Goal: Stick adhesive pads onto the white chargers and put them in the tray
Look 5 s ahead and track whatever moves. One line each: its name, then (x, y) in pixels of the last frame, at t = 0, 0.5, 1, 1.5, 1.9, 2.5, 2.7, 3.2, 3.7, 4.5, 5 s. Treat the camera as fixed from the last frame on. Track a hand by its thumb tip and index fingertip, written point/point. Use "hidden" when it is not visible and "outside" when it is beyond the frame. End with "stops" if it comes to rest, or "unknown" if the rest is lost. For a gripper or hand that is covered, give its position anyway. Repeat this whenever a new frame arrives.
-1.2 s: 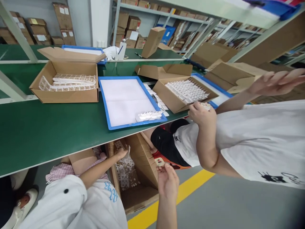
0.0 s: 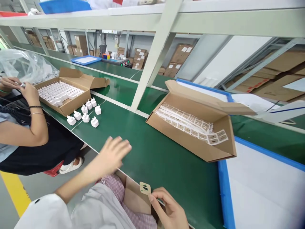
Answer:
tan adhesive pad: (145, 188) (160, 186) (192, 205) (208, 209) (205, 190) (188, 219) (185, 217) stops
white charger: (95, 122) (104, 127) (170, 187) (180, 191) (174, 200) (191, 199) (190, 198) (187, 197) (188, 198) (189, 197) (190, 195)
left hand: (117, 159)/(127, 146) (108, 130)/(107, 127) (162, 193)/(164, 177) (178, 218)/(179, 187) (174, 218)/(174, 199) (190, 225)/(195, 204) (189, 223)/(194, 203) (188, 223)/(193, 205) (191, 227)/(196, 208) (194, 223)/(197, 208) (196, 210)/(198, 209)
right hand: (150, 192)/(152, 204) (166, 187)/(164, 198) (194, 207)/(183, 214) (216, 217)/outside (211, 204)/(208, 216) outside outside (195, 226)/outside (197, 227)/outside (196, 227)/outside (194, 223)/outside

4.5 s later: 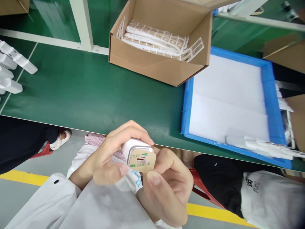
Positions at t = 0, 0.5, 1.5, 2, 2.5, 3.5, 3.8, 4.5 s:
tan adhesive pad: (142, 160) (142, 159) (141, 157) (140, 149) (138, 147) (138, 143) stops
white charger: (136, 151) (137, 150) (137, 149) (138, 145) (135, 143) (137, 140) stops
left hand: (144, 180)/(155, 147) (147, 164)/(155, 147) (151, 175)/(153, 146) (137, 161)/(148, 140) (126, 148)/(145, 140) (126, 134)/(145, 137) (126, 132)/(145, 136) (127, 133)/(144, 134)
right hand: (151, 170)/(154, 182) (149, 166)/(154, 182) (149, 163)/(152, 177) (131, 156)/(151, 140) (134, 149)/(142, 140) (149, 132)/(147, 134) (153, 129)/(146, 133) (156, 131)/(149, 135)

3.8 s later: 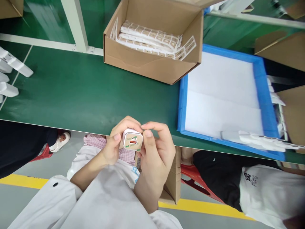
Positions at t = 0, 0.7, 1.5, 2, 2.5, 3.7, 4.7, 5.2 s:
tan adhesive pad: (133, 141) (131, 140) (139, 135) hidden hidden hidden hidden hidden
white charger: (132, 138) (130, 137) (141, 130) (233, 125) (234, 127) hidden hidden hidden
sheet of adhesive pads: (156, 46) (156, 46) (156, 46) (156, 46) (156, 46) (143, 37) (159, 27) (168, 21)
left hand: (121, 131)/(140, 135) (121, 132)/(138, 133) (150, 132)/(147, 126) unknown
right hand: (147, 127)/(141, 131) (150, 130)/(143, 133) (156, 133)/(138, 125) (229, 121)/(236, 121) (226, 125)/(233, 125) (133, 43)/(135, 38) unknown

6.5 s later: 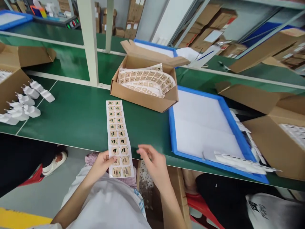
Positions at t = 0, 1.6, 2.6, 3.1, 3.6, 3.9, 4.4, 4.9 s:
sheet of adhesive pads: (119, 138) (116, 110) (112, 119) (110, 118) stops
tan adhesive pad: (127, 171) (124, 138) (130, 151) (131, 146) (133, 140) (134, 137) (148, 132) (158, 147)
white charger: hidden hidden hidden (27, 115) (28, 115) (56, 121) (133, 154) (128, 148)
left hand: (121, 156)/(121, 156) (124, 132)/(123, 130) (123, 135)/(121, 131) (78, 131)/(70, 123) (37, 114)/(33, 112) (56, 122)/(50, 125) (131, 164)/(129, 150) (130, 155)/(135, 144)
right hand: (137, 147)/(136, 145) (129, 137)/(125, 133) (135, 153)/(133, 157) unknown

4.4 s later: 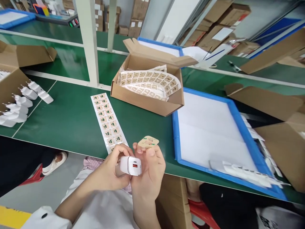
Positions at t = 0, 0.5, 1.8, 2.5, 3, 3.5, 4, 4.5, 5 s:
tan adhesive pad: (148, 142) (159, 161) (129, 166) (129, 166) (135, 172) (134, 174) (145, 174) (133, 174) (132, 177)
white charger: (131, 165) (125, 159) (124, 163) (126, 163) (115, 165) (114, 166) (113, 165) (110, 171) (112, 171)
left hand: (129, 174)/(127, 158) (128, 164)/(134, 153) (127, 180)/(134, 156) (129, 176)/(135, 156) (136, 171)/(132, 165) (138, 173)/(130, 175) (133, 171)/(128, 165) (130, 169)/(129, 166) (130, 171)/(125, 175)
right hand: (149, 145)/(144, 153) (162, 163)/(158, 175) (134, 167)/(136, 181) (134, 168)/(137, 182) (138, 175)/(141, 185) (134, 175)/(137, 186) (146, 176)/(149, 189) (136, 179)/(139, 189) (131, 180)/(136, 191)

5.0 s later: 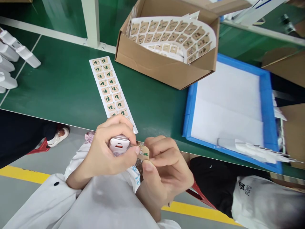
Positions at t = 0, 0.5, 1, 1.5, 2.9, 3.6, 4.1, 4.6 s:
tan adhesive pad: (142, 151) (141, 154) (140, 155) (141, 156) (151, 146) (138, 144) stops
white charger: (120, 145) (119, 139) (121, 146) (122, 145) (135, 141) (135, 139) stops
left hand: (140, 146)/(134, 149) (141, 149)/(133, 152) (138, 153)/(132, 152) (139, 156)/(135, 153) (143, 152)/(153, 129) (138, 154)/(150, 131) stops
right hand: (141, 155)/(145, 166) (148, 152)/(155, 161) (146, 152)/(154, 162) (147, 151)/(155, 162) (156, 146)/(154, 156) (145, 144)/(145, 156) stops

